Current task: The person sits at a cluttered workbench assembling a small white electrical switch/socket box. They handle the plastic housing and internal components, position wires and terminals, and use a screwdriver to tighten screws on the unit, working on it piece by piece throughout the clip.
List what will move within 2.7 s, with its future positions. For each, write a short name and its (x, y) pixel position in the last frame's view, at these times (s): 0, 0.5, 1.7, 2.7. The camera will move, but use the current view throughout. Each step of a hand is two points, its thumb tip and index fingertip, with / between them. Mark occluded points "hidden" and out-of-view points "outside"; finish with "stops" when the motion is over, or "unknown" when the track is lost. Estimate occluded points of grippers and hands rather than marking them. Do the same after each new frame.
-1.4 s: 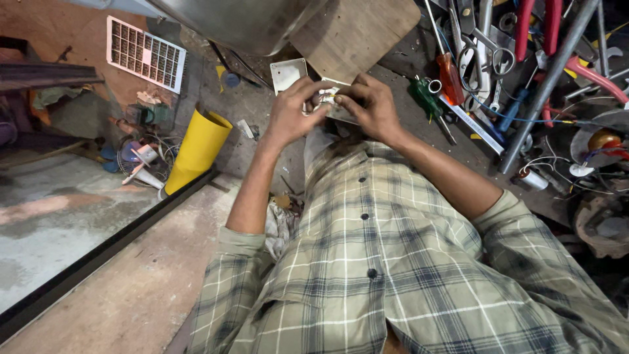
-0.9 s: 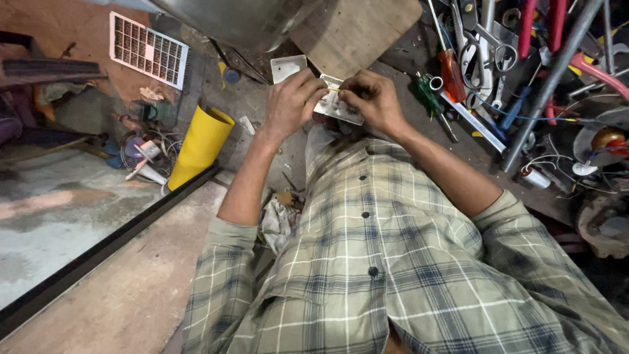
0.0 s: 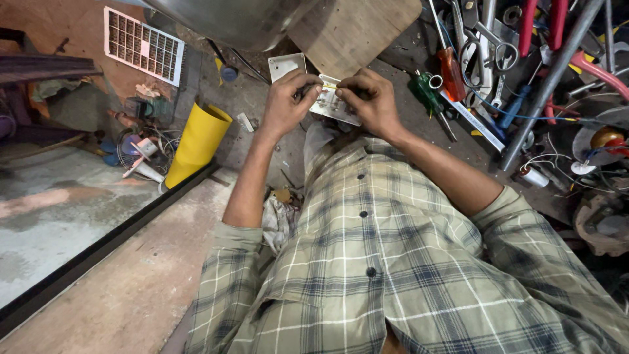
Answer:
left hand: (320, 89)/(319, 81) (323, 93)/(321, 78) (321, 95)/(320, 87) (329, 102)/(324, 90)

